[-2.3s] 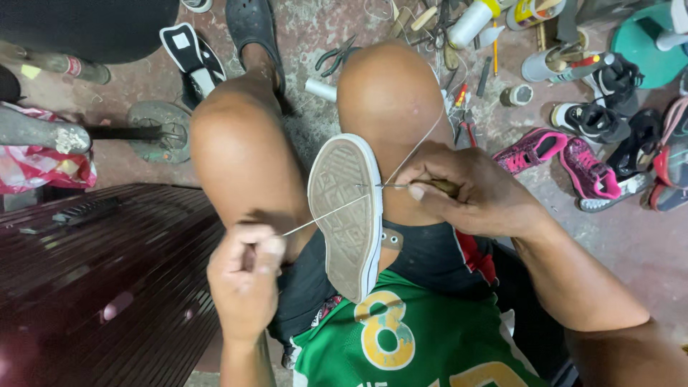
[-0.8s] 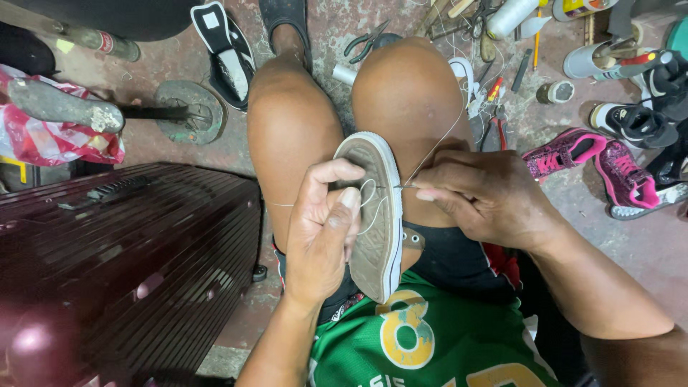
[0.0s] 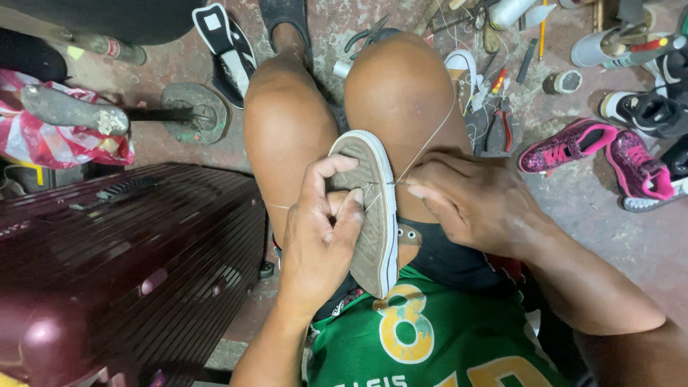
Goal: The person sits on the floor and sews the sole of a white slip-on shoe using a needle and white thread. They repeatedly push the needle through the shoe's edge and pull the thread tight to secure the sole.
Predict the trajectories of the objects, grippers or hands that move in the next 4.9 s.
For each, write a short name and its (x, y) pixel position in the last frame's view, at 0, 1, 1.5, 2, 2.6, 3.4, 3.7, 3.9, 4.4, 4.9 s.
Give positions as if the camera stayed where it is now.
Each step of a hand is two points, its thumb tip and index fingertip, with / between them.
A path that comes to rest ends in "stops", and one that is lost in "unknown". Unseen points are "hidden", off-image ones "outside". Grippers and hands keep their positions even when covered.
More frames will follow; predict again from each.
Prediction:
white-edged sneaker with brown sole: (369, 213) (362, 202) (356, 189) (364, 205) (360, 195) (362, 205) (356, 207) (353, 209) (355, 203) (359, 202)
wooden-handled stitching awl: (409, 183) (456, 164) (456, 186) (452, 198) hidden hidden (435, 193) (417, 191) (417, 188) (424, 190)
white sewing thread: (372, 198) (408, 170) (413, 174) (398, 195) (429, 153) (406, 190) (344, 206) (351, 196) (333, 196) (331, 182)
left hand: (359, 199)/(350, 163) (391, 201)/(340, 152) (410, 206)/(405, 181) (352, 210)/(355, 162) (417, 232)/(366, 145) (366, 216)/(336, 158) (300, 222)/(305, 230) (290, 208)/(313, 211) (279, 211)/(245, 240) (267, 183)/(238, 173)
right hand: (419, 189)/(415, 179) (438, 168)/(488, 169) (437, 194)/(490, 188) (416, 208)/(418, 192) (540, 94)/(548, 87) (438, 197)/(425, 161) (395, 225)/(396, 167) (372, 215)/(374, 165) (374, 210)/(373, 168) (380, 222)/(390, 145)

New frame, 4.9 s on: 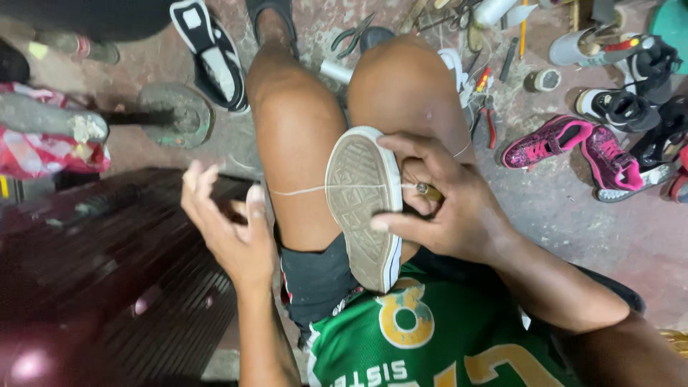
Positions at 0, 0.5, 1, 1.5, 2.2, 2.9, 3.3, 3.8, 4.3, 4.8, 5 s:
wooden-handled stitching awl: (427, 191) (409, 176) (417, 181) (478, 170) (517, 145) (436, 223) (432, 219) (438, 189) (452, 174) (449, 172) (436, 173)
white sewing thread: (333, 187) (370, 187) (334, 195) (372, 185) (428, 165) (361, 188) stops
left hand: (264, 189)/(234, 180) (349, 196)/(314, 227) (269, 190)/(273, 217) (362, 200)/(316, 208) (274, 177)/(211, 153) (394, 235)/(347, 148) (398, 242)/(343, 151) (393, 218)/(345, 137) (403, 214)/(350, 138) (405, 216)/(350, 140) (400, 215)/(343, 140)
right hand: (383, 225)/(391, 147) (378, 233)/(393, 138) (386, 220)/(390, 148) (481, 150)/(472, 165) (548, 107)/(498, 110) (426, 222)/(400, 201) (431, 223)/(402, 199) (430, 191)/(405, 178) (427, 182)/(413, 176) (422, 185)/(414, 178) (416, 182)/(418, 176)

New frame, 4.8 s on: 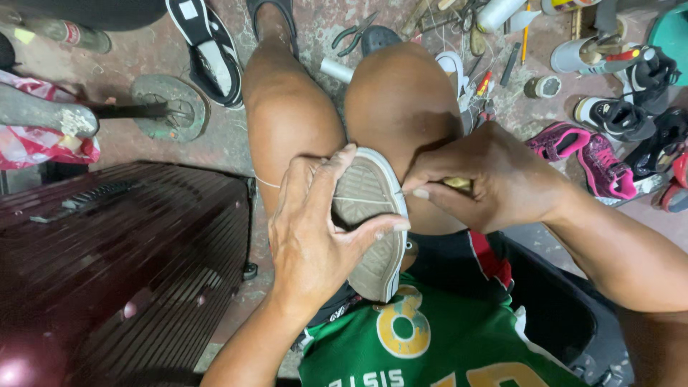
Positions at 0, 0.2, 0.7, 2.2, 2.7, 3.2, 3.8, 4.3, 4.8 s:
white-edged sneaker with brown sole: (370, 220) (368, 219) (377, 213) (391, 210) (387, 196) (391, 202) (399, 206) (391, 175) (397, 195)
wooden-handled stitching awl: (449, 183) (436, 183) (468, 182) (433, 198) (456, 191) (485, 197) (472, 205) (471, 210) (481, 207)
white sewing thread: (362, 200) (362, 200) (326, 200) (412, 213) (409, 199) (442, 198) (427, 202) (342, 207) (466, 169)
left hand: (405, 226)/(351, 148) (399, 225)/(344, 148) (270, 205)/(252, 198) (392, 211)/(385, 188) (410, 213)/(390, 181) (441, 227)/(424, 190) (415, 215)/(428, 176) (484, 239)/(500, 133) (469, 237)/(465, 121)
right hand: (422, 195)/(414, 188) (416, 192)/(418, 186) (445, 185)/(435, 181) (450, 206)/(444, 197) (430, 203)/(465, 191) (469, 201)/(509, 200) (431, 221)/(437, 187) (461, 215)/(469, 202) (659, 91)/(658, 67)

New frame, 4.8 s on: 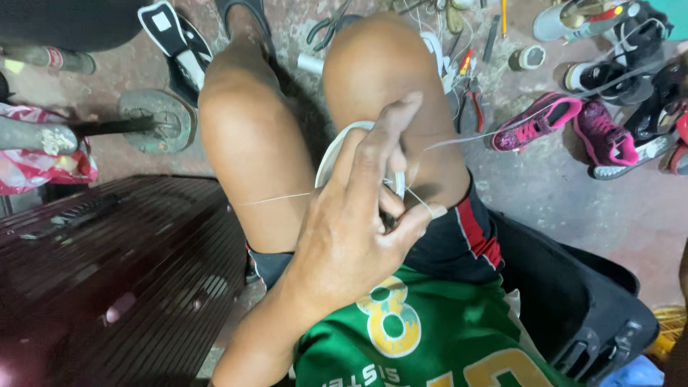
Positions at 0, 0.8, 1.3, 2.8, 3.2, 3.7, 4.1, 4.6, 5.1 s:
white-edged sneaker with brown sole: (357, 177) (359, 200) (357, 200) (351, 196) (351, 192) (351, 198) (349, 199) (353, 197) (348, 223)
wooden-handled stitching awl: (449, 183) (466, 176) (423, 174) hidden (378, 154) (479, 136) (445, 119) (491, 149) (413, 234)
white sewing thread: (435, 147) (386, 180) (356, 184) (352, 179) (316, 184) (376, 176) (353, 181) (382, 186) (382, 186)
left hand: (434, 213)/(405, 93) (338, 211)/(314, 169) (319, 206)/(323, 194) (322, 182)/(292, 224) (246, 173)/(247, 193) (344, 198)/(303, 203) (350, 195)/(280, 205) (378, 219)/(308, 126) (373, 253)/(303, 159)
right hand: (635, 45)/(631, 21) (444, 195)/(425, 147) (374, 198)/(374, 160) (363, 207)/(357, 131) (358, 207)/(354, 126) (449, 150)/(451, 164) (413, 124)/(423, 146) (509, 123)/(466, 120) (410, 236)/(385, 219)

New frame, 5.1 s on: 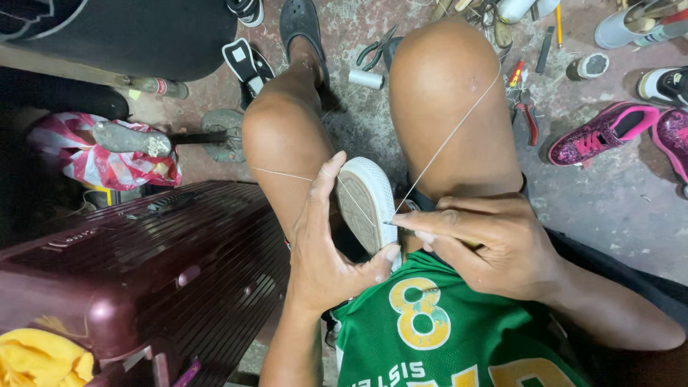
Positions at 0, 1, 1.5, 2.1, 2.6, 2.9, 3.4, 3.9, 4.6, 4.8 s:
white-edged sneaker with brown sole: (368, 213) (384, 204) (394, 200) (406, 204) (392, 196) (392, 196) (392, 196) (383, 192) (385, 187) (389, 184)
wooden-handled stitching awl: (432, 231) (476, 185) (481, 177) (487, 184) (489, 176) (493, 170) (481, 166) (451, 185) (426, 180) (433, 179)
white sewing thread: (435, 156) (435, 156) (435, 156) (435, 156) (361, 206) (374, 206) (373, 193) (396, 188) (401, 185) (405, 184)
left hand: (393, 246)/(333, 156) (418, 208)/(364, 142) (422, 212)/(369, 147) (435, 220)/(383, 152) (268, 210)/(277, 223) (327, 234)/(302, 203) (290, 201)/(312, 203) (374, 189)/(379, 174) (383, 189)/(378, 173) (387, 190)/(383, 175)
right hand: (430, 233)/(405, 214) (455, 184)/(433, 174) (457, 183)/(442, 179) (457, 193)/(451, 188) (460, 183)/(454, 178) (466, 178)/(458, 176) (447, 168)/(440, 160) (441, 184)/(428, 174) (431, 190)/(431, 178) (429, 189)/(453, 181)

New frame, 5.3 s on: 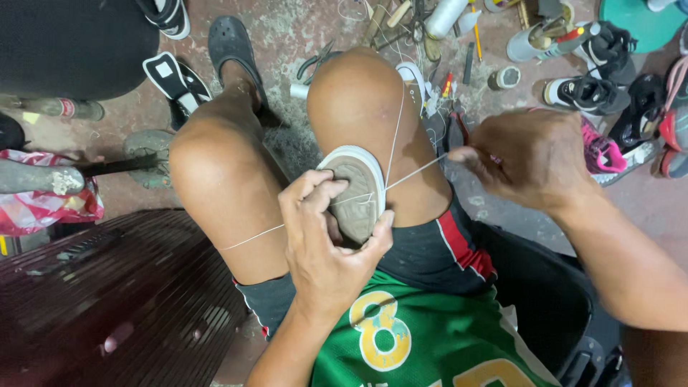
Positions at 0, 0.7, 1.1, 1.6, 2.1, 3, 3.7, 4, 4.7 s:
white-edged sneaker with brown sole: (355, 200) (347, 186) (338, 195) (343, 200) (355, 206) (330, 210) stops
wooden-handled stitching awl: (484, 157) (432, 203) (481, 202) hidden hidden (396, 190) (393, 184) (393, 181) (365, 173)
white sewing thread: (409, 175) (390, 170) (400, 216) (418, 177) (394, 214) (335, 206) (287, 223) (301, 211) (323, 187)
left hand: (385, 216)/(337, 180) (362, 217)/(360, 194) (401, 234)/(379, 158) (410, 239)/(362, 159) (414, 234)/(352, 142) (299, 236)/(311, 230) (195, 268)/(181, 309) (221, 226)/(210, 235) (307, 199)/(283, 236)
right hand: (442, 160)/(482, 159) (392, 240)/(391, 183) (425, 224)/(426, 211) (575, 61)/(584, 61) (445, 194)/(429, 170) (349, 227)/(353, 157) (350, 211)/(344, 160) (351, 211)/(342, 152) (340, 220)/(340, 148)

